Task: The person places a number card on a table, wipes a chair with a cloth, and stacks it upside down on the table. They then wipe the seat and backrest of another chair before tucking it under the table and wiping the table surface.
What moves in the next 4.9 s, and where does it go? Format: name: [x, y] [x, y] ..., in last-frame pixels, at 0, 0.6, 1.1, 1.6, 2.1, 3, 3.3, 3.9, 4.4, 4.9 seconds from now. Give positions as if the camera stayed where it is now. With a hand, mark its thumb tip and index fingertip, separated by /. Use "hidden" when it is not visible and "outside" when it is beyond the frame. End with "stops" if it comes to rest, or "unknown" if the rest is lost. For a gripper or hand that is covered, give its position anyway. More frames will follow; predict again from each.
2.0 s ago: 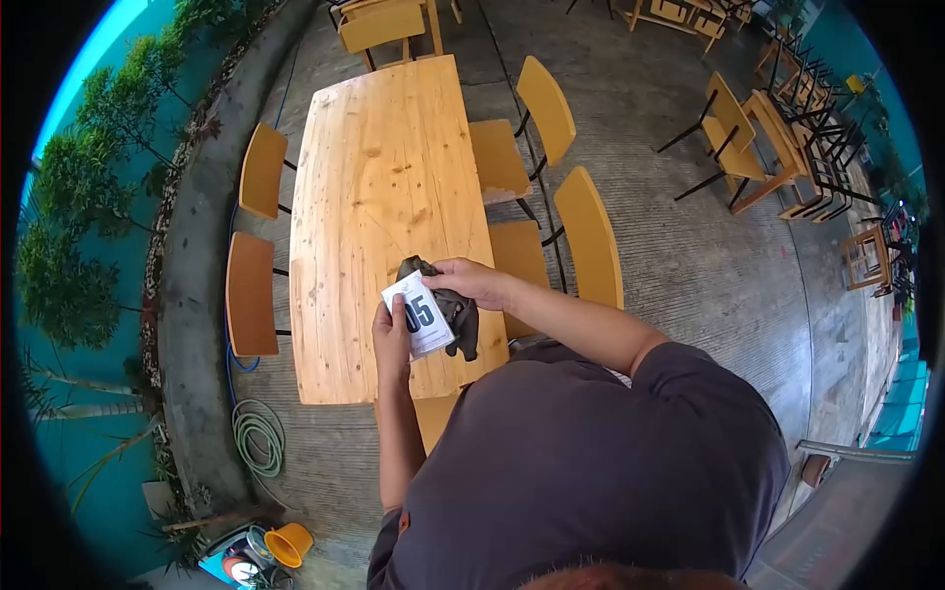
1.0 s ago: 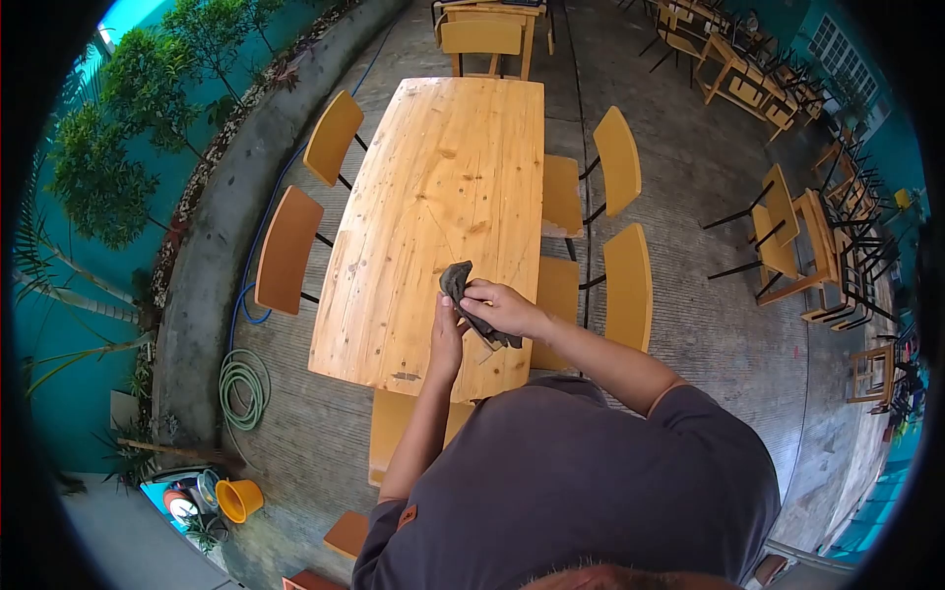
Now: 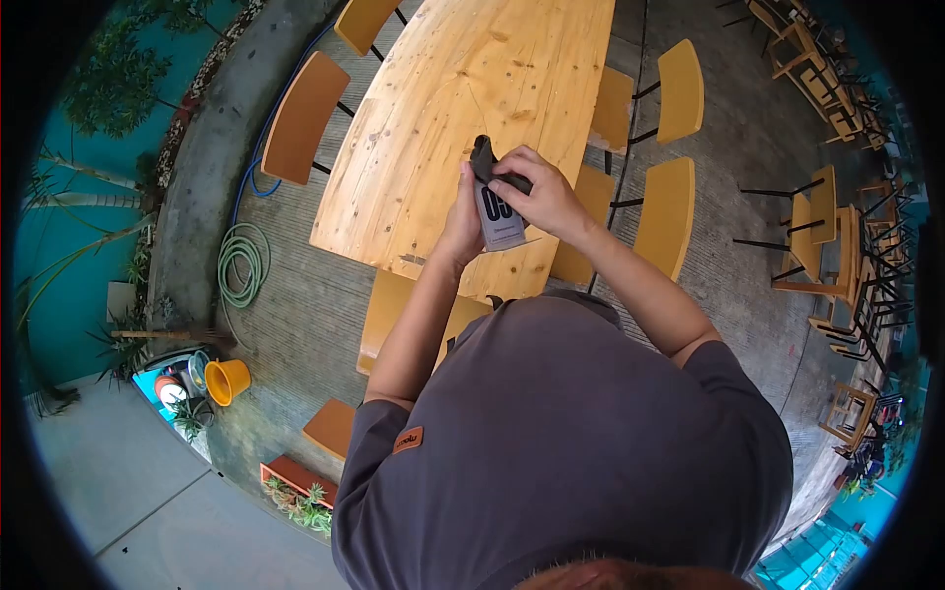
white number card 05: [499, 211] [477, 187] [499, 200] [509, 213] [466, 130] [489, 52] stops
dark gray cloth: [492, 167] [482, 221] [532, 212] [534, 250] [588, 218] [612, 205] [635, 231] [688, 370] [734, 411] [767, 430]
left hand: [460, 163]/[511, 174] [434, 157]/[503, 159] [463, 161]/[483, 152] [477, 180]/[493, 187] [460, 129]/[455, 131] [491, 54]/[468, 51] [524, 143]/[523, 146] [597, 334]/[598, 335] [694, 392]/[692, 391] [750, 432]/[745, 425]
right hand: [498, 181]/[499, 168] [505, 221]/[493, 210] [523, 169]/[503, 174] [506, 194]/[510, 196] [592, 189]/[590, 193] [614, 197]/[607, 203] [634, 233]/[634, 237] [689, 381]/[694, 370] [750, 407]/[743, 405] [786, 433]/[780, 431]

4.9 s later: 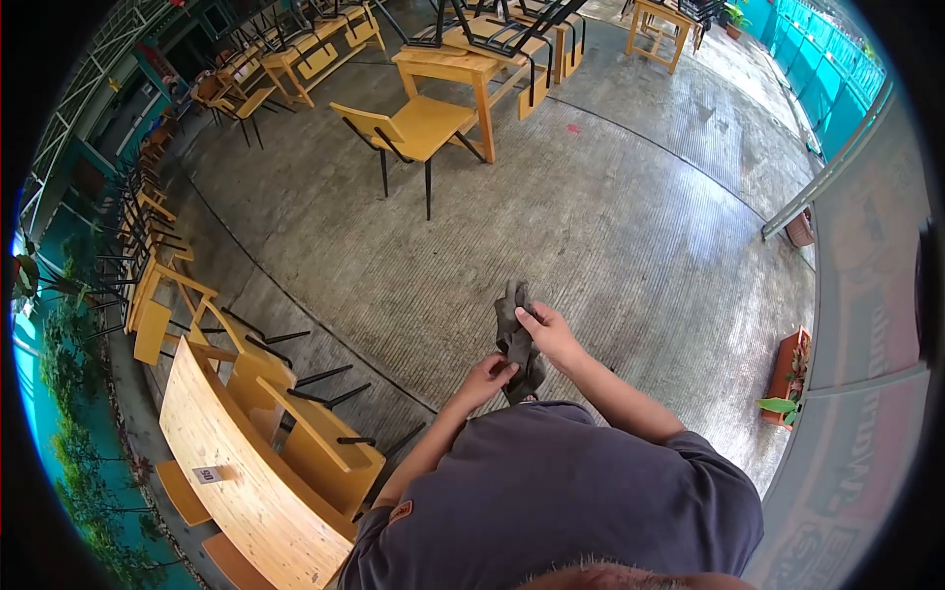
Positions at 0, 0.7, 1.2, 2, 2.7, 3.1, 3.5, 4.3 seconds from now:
dark gray cloth: [517, 339] [508, 187] [479, 106] [412, 98] [417, 123] [421, 106] [407, 122] [383, 127]
left hand: [515, 367]/[512, 365] [485, 189]/[481, 188] [415, 151]/[419, 155] [363, 101]/[344, 107] stops
right hand: [518, 311]/[515, 320] [532, 180]/[530, 181] [490, 92]/[492, 93] [413, 104]/[414, 104] [417, 127]/[412, 125] [415, 115]/[418, 112] [411, 122]/[407, 119] [380, 135]/[374, 129]

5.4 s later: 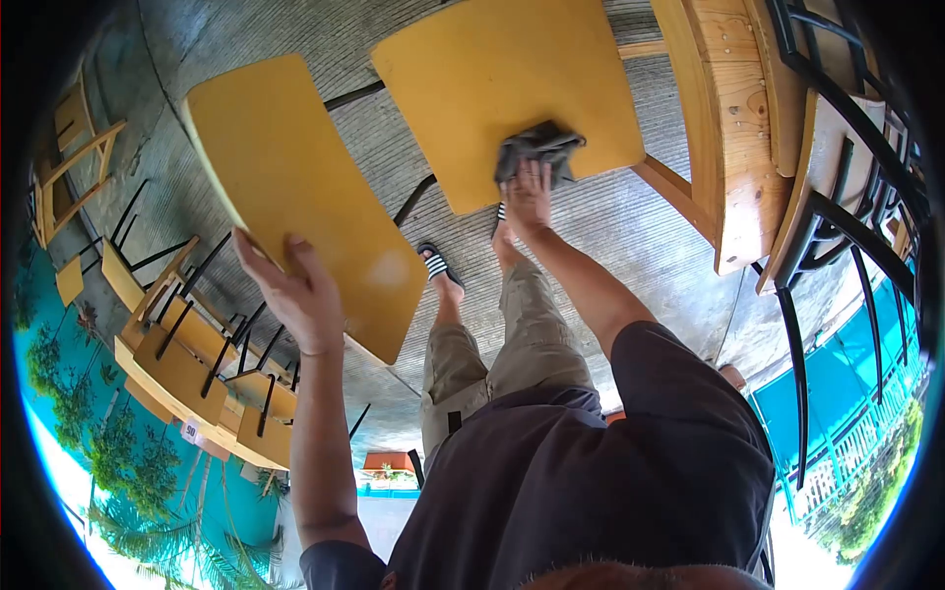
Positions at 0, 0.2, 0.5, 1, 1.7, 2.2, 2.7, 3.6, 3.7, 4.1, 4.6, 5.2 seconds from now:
dark gray cloth: [536, 153] [433, 137] [391, 259] [306, 155] [315, 298] [326, 167] [332, 152] [490, 310] [530, 312] [639, 408] [694, 411] [765, 440]
left hand: [297, 233]/[238, 225] [283, 239]/[237, 232] [248, 279]/[233, 238] [226, 299]/[224, 241] [220, 298]/[252, 242] [245, 278]/[253, 242] [250, 275]/[271, 246] [257, 284]/[274, 244] [257, 297]/[270, 256] [265, 291]/[251, 258] [525, 317]/[514, 285] [838, 333]/[842, 284]
right hand: [505, 190]/[514, 176] [438, 172]/[432, 160] [415, 260]/[389, 259] [279, 131]/[287, 105] [338, 340]/[326, 292] [284, 155]/[287, 122] [322, 139]/[312, 134] [489, 288]/[493, 274] [533, 297]/[541, 288] [665, 403]/[677, 395] [721, 416]/[728, 400] [797, 447]/[800, 419]

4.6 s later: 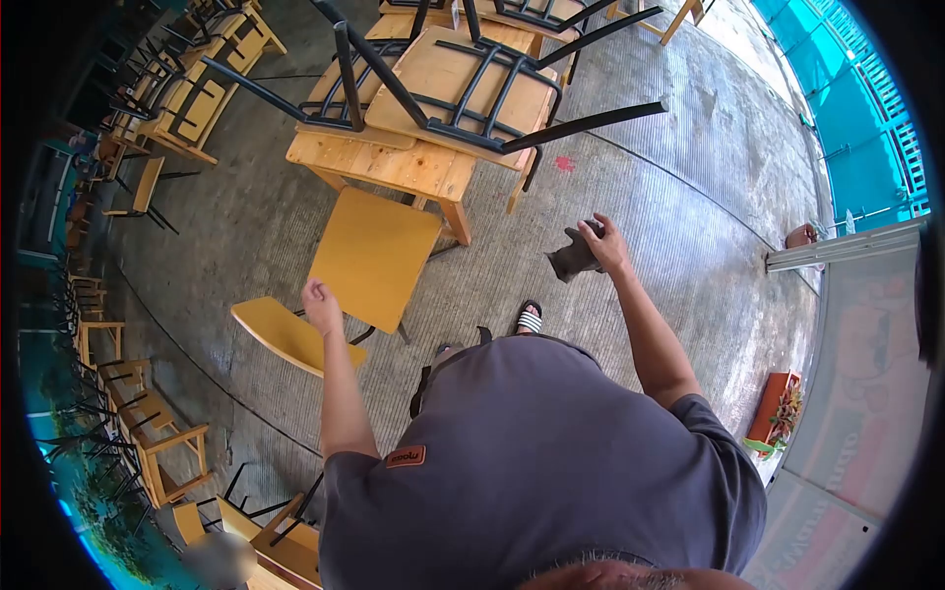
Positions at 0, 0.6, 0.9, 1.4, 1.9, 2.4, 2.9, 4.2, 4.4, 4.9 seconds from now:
dark gray cloth: [576, 254] [575, 172] [578, 161] [558, 152] [574, 142] [638, 166] [703, 215] hidden hidden hidden
yellow chair with black legs: [465, 91] [465, 91] [470, 89] [471, 90] [480, 92] [505, 110] [569, 160] [619, 195] [623, 216] [582, 261]
left hand: [322, 283]/[316, 279] [409, 131]/[395, 131] [414, 83]/[395, 81] [410, 73]/[411, 82] [422, 74]/[421, 84] [505, 74]/[501, 86] [629, 94]/[622, 104] [716, 133]/[708, 139] [692, 129]/[686, 137] [584, 147]/[590, 169]
right hand: [580, 225]/[597, 216] [573, 129]/[583, 129] [566, 115]/[569, 119] [566, 118]/[563, 120] [584, 111]/[578, 115] [657, 139]/[645, 141] [721, 184]/[708, 194] [637, 301]/[643, 308] [667, 319]/[672, 326] [673, 338]/[680, 346]

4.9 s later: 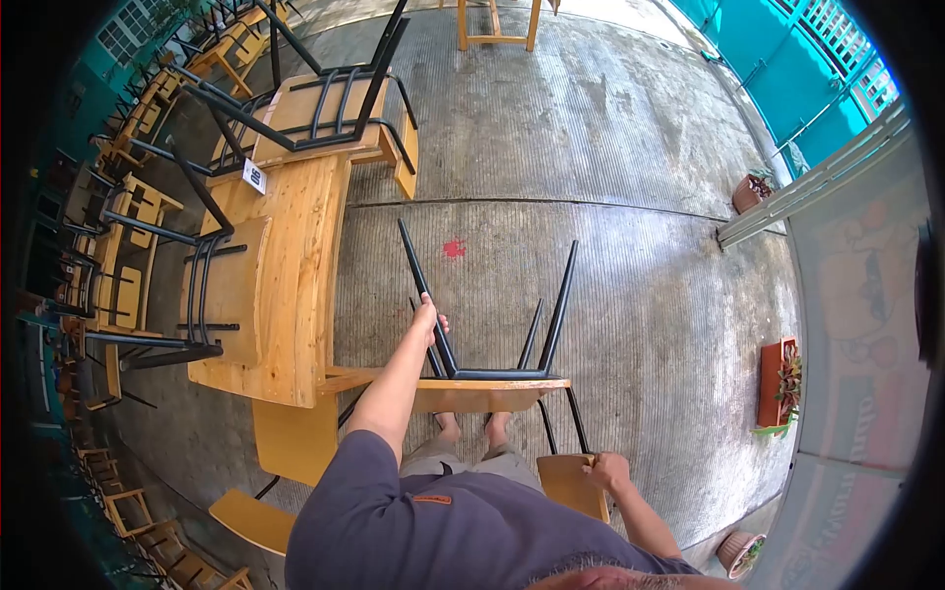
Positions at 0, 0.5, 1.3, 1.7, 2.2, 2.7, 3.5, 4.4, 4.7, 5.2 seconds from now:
dark gray cloth: hidden [565, 449] [553, 413] [575, 363] [576, 335] hidden hidden [625, 387] [696, 466] [703, 361]
yellow chair with black legs: [480, 391] [480, 399] [479, 385] [490, 363] [488, 344] [486, 325] [450, 350] [434, 341] stops
left hand: [423, 289]/[441, 309] [402, 311]/[410, 322] [406, 309]/[410, 314] [408, 343]/[398, 350] [413, 315]/[401, 329] [407, 297]/[400, 313] [386, 320]/[377, 327] [523, 365]/[517, 371] [570, 359]/[547, 348] [564, 353]/[545, 351]
right hand: [583, 468]/[597, 467] [546, 469]/[565, 471] [544, 422]/[565, 423] [577, 369]/[594, 368] [611, 312]/[625, 335] [614, 360]/[621, 358] [552, 331]/[563, 338] [650, 390]/[652, 393] [694, 452]/[703, 446] [695, 417]/[698, 417]

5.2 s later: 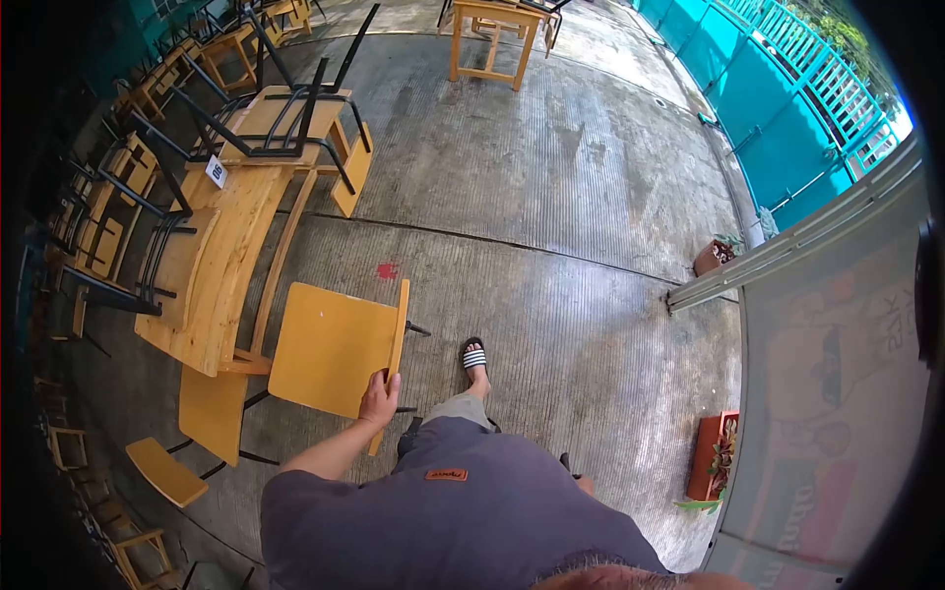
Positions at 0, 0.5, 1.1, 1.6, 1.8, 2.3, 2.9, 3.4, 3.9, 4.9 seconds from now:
dark gray cloth: [580, 424] [587, 301] [469, 165] [384, 108] [361, 98] [308, 93] [332, 78] [361, 58] [394, 46] [390, 38]
yellow chair with black legs, chipped seat: [286, 125] [286, 125] [286, 125] [286, 125] [286, 125] [288, 130] [299, 125] [313, 124] [314, 116] [313, 114]
left hand: [396, 378]/[386, 373] [392, 362]/[385, 364] [337, 316]/[352, 328] [313, 182]/[322, 189] [297, 167]/[306, 174] [272, 157]/[286, 159] [281, 146]/[296, 142] [279, 141]/[298, 134] [288, 113]/[302, 111] [278, 102]/[293, 101]
right hand: [570, 480]/[576, 480] [592, 283]/[599, 290] [462, 146]/[465, 144] [371, 96]/[370, 84] [335, 92]/[336, 75] [302, 90]/[298, 89] [333, 75]/[328, 75] [366, 52]/[362, 54] [396, 30]/[395, 37] [382, 15]/[380, 33]

